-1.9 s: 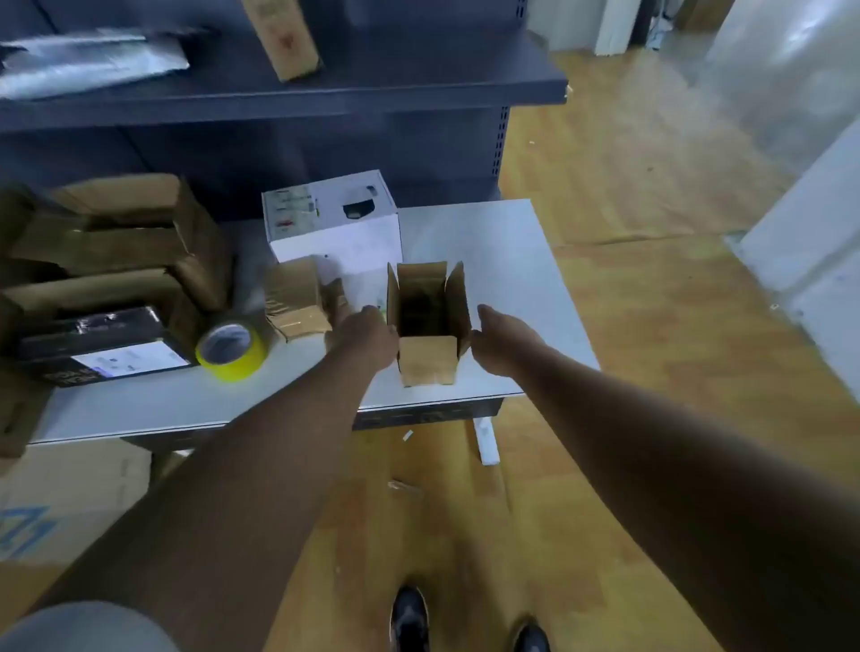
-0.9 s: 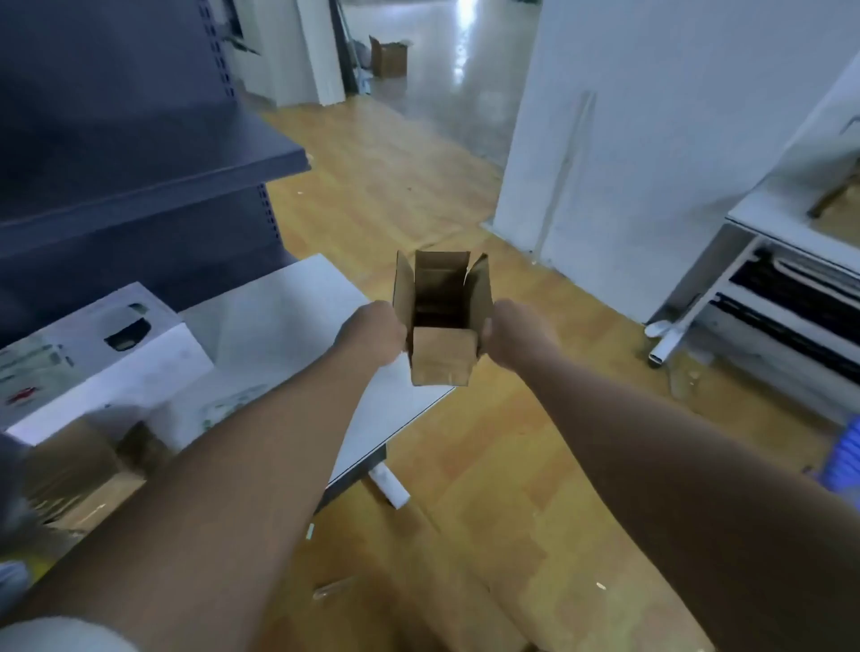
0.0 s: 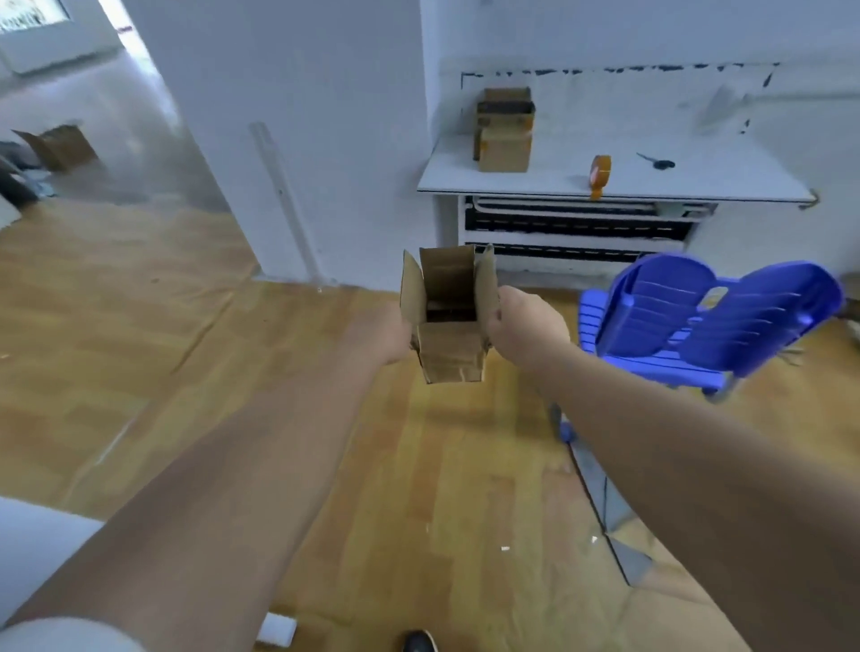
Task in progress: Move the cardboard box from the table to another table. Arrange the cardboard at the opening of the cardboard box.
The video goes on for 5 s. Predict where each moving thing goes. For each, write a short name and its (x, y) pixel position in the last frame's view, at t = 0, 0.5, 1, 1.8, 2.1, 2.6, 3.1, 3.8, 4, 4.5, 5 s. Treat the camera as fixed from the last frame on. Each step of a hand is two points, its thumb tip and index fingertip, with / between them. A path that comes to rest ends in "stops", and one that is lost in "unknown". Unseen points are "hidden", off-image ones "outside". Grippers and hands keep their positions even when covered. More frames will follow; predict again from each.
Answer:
small open cardboard box: (449, 317) (475, 284) (498, 243) (536, 166) (553, 143) (580, 126) (594, 124) (597, 126) (601, 128) (601, 134) (615, 147)
left hand: (396, 320)/(393, 338) (427, 275)/(422, 290) (462, 230)/(457, 241) (518, 147)/(513, 161) (533, 127)/(527, 132) (566, 104)/(563, 114) (580, 103)/(578, 109) (589, 101)/(591, 107) (596, 102)/(600, 107) (600, 111)/(599, 121) (618, 123)/(613, 136)
right hand: (501, 312)/(497, 315) (524, 283)/(519, 287) (536, 234)/(529, 239) (562, 151)/(562, 150) (579, 125)/(578, 127) (605, 99)/(605, 102) (613, 98)/(612, 101) (619, 95)/(618, 100) (627, 100)/(625, 103) (631, 107)/(626, 112) (650, 126)/(646, 128)

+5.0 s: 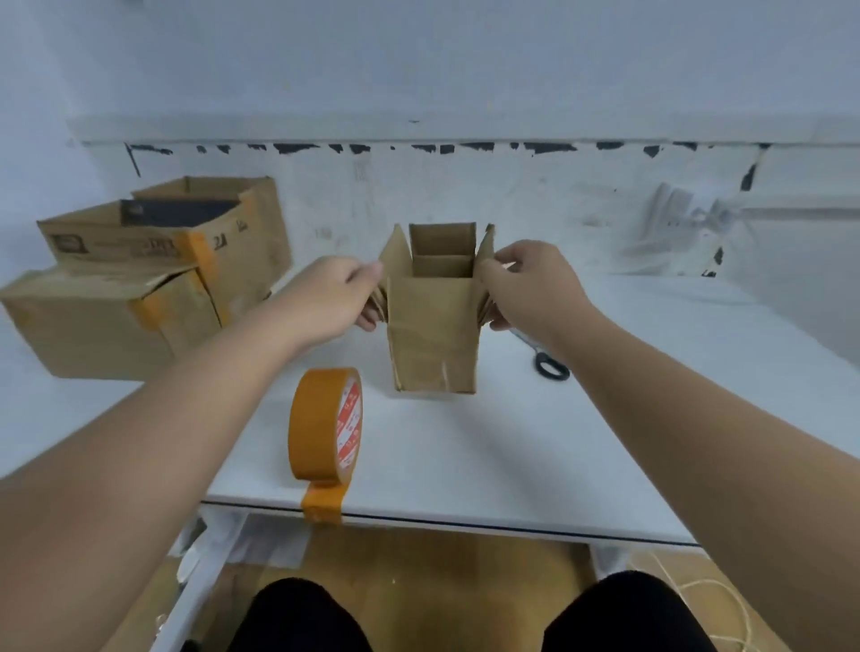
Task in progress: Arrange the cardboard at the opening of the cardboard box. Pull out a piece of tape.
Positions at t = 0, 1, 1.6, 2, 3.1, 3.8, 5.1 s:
small open cardboard box: (434, 309) (441, 327) (439, 330) (451, 323) stops
left hand: (381, 258)/(386, 294) (394, 281)/(397, 309) (392, 274)/(395, 299) (300, 332)/(320, 305) (318, 502)/(341, 522) (318, 523)/(321, 558) (306, 541)/(302, 590)
right hand: (489, 268)/(486, 270) (481, 276)/(468, 289) (463, 262)/(455, 232) (321, 357)/(342, 345) (310, 402)/(348, 444) (303, 426)/(344, 443) (302, 434)/(334, 454)

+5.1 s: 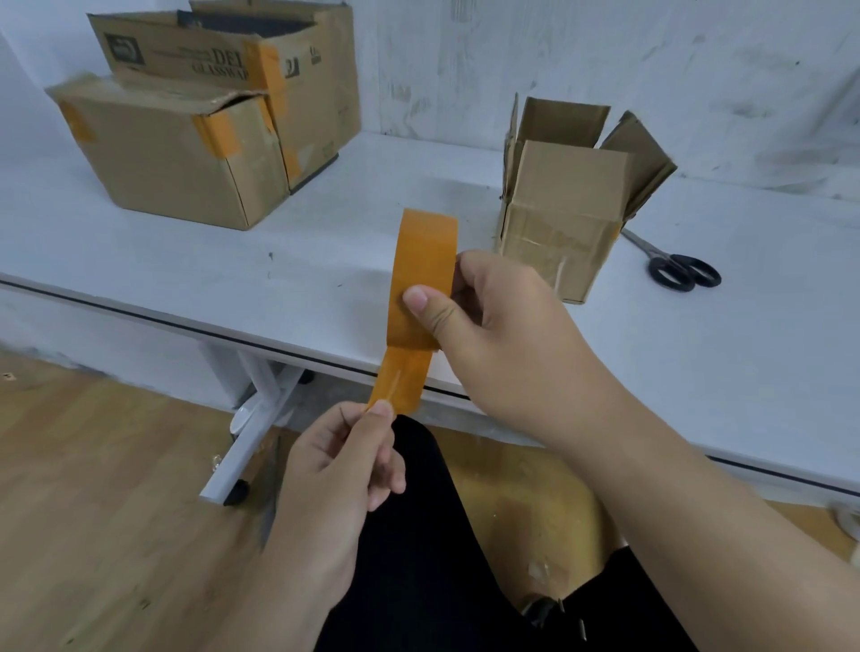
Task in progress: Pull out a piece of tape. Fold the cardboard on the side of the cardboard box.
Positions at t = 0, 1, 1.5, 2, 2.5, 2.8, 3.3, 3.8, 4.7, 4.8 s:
small open cardboard box: (570, 202) (570, 202) (570, 202) (570, 202) (570, 202) (570, 202) (570, 202) (570, 202) (570, 202) (552, 198)
left hand: (391, 406)/(388, 452) (400, 425)/(403, 460) (410, 408)/(422, 433) (414, 417)/(416, 435) (423, 391)/(430, 390) (420, 392)/(429, 406) (419, 394)/(427, 404) (419, 396)/(428, 413) (513, 85)/(534, 60) (532, 109)/(523, 87)
right hand: (404, 284)/(433, 317) (408, 282)/(428, 298) (405, 285)/(419, 308) (412, 306)/(420, 315) (415, 296)/(425, 303) (420, 295)/(429, 303) (426, 299)/(429, 301) (443, 291)/(445, 274) (544, 167)/(555, 121) (540, 175)/(552, 148)

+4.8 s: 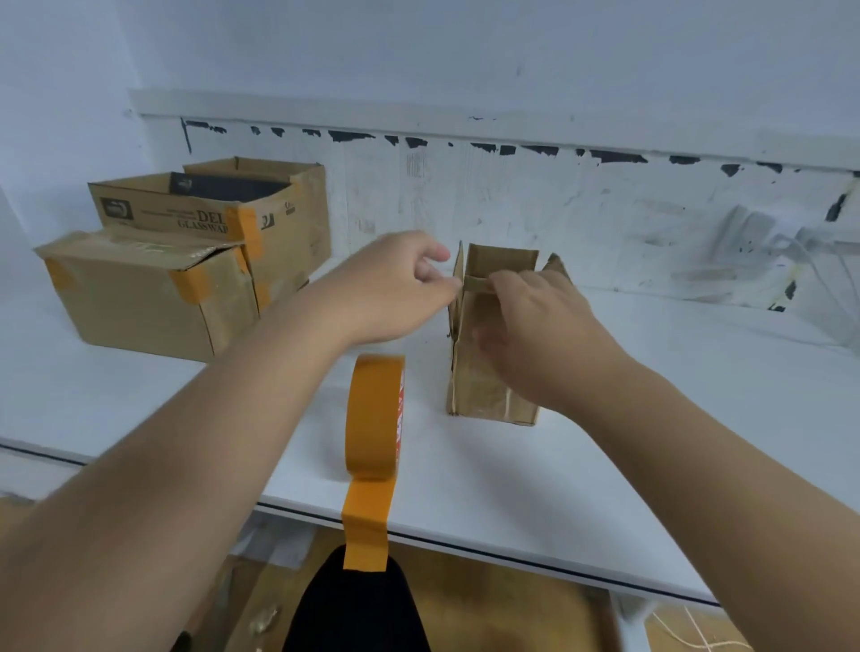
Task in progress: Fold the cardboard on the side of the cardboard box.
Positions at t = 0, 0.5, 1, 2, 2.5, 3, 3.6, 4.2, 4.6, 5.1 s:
small open cardboard box: (492, 336) (508, 335) (504, 341) (505, 342) (503, 339) (510, 339) stops
left hand: (465, 274)/(459, 251) (482, 292)/(490, 291) (471, 363)/(470, 333) (474, 357)/(476, 335) (473, 358)/(476, 328) (474, 352)/(491, 291) (471, 351)/(450, 352) (476, 358)/(471, 366) (474, 358)/(469, 367) (475, 373)/(470, 383)
right hand: (479, 319)/(489, 294) (500, 327)/(501, 307) (479, 363)/(498, 305) (481, 362)/(491, 294) (483, 358)/(481, 302) (489, 360)/(476, 356) (488, 358)/(491, 357) (487, 358)/(487, 360) (485, 371)/(487, 359) (492, 375)/(493, 356)

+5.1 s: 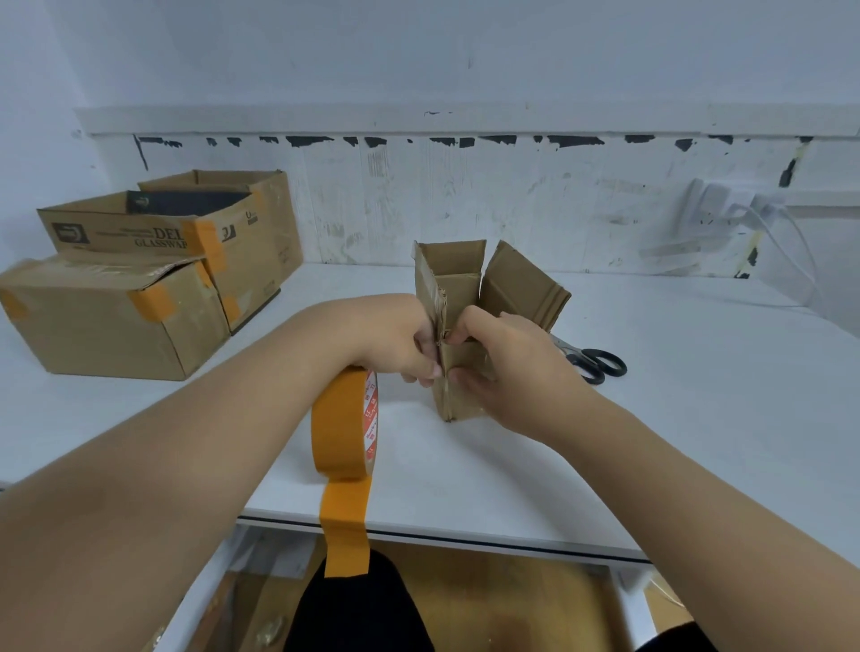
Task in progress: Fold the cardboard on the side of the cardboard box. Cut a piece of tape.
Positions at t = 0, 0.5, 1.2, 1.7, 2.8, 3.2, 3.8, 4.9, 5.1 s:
black-handled scissors: (583, 359) (583, 359) (583, 359) (583, 359) (492, 554) (457, 630) (422, 590) (580, 449) (579, 451)
left hand: (444, 365)/(441, 376) (443, 368)/(442, 377) (425, 355)/(419, 358) (324, 538)/(327, 601) (355, 555)/(368, 564) (353, 557)/(360, 547) (348, 563)/(364, 566) unknown
right hand: (461, 366)/(460, 347) (452, 369)/(460, 348) (457, 368)/(453, 346) (634, 311)/(611, 297) unknown

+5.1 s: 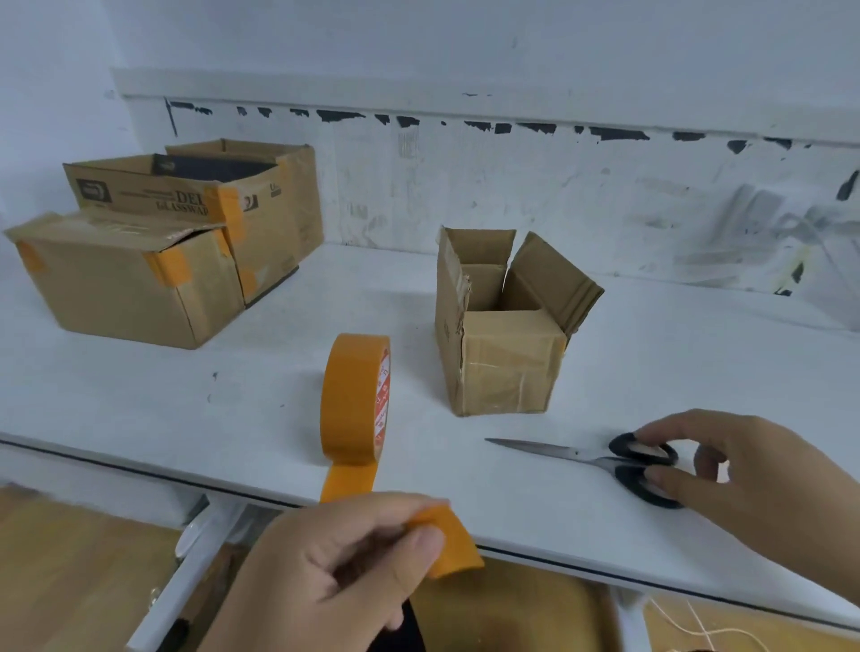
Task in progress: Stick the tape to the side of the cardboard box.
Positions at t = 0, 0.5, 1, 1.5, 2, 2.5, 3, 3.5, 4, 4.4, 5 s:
black-handled scissors: (602, 461) (626, 459) (657, 456) stops
small piece of orange tape: (447, 540) (501, 458) (486, 382) (461, 348) (460, 359) (459, 356) (461, 354) (461, 350) (464, 354) (463, 357) (467, 348)
left hand: (445, 571)/(477, 518) (552, 495)/(543, 378) (497, 378)/(505, 344) (469, 344)/(457, 349) (469, 356)/(456, 355) (462, 350)/(451, 348) (466, 356)/(449, 344) (461, 365)/(432, 343) (462, 344)/(452, 366) (473, 345)/(458, 368) (469, 368)/(461, 378)
right hand: (647, 475)/(640, 457) (518, 465)/(500, 415) (501, 365)/(507, 397) (485, 341)/(486, 351) (483, 348)/(488, 359) (477, 354)/(490, 359) (479, 358)/(488, 358) (470, 368)/(491, 342) (471, 336)/(481, 337) (469, 337)/(481, 338) (471, 365)/(483, 343)

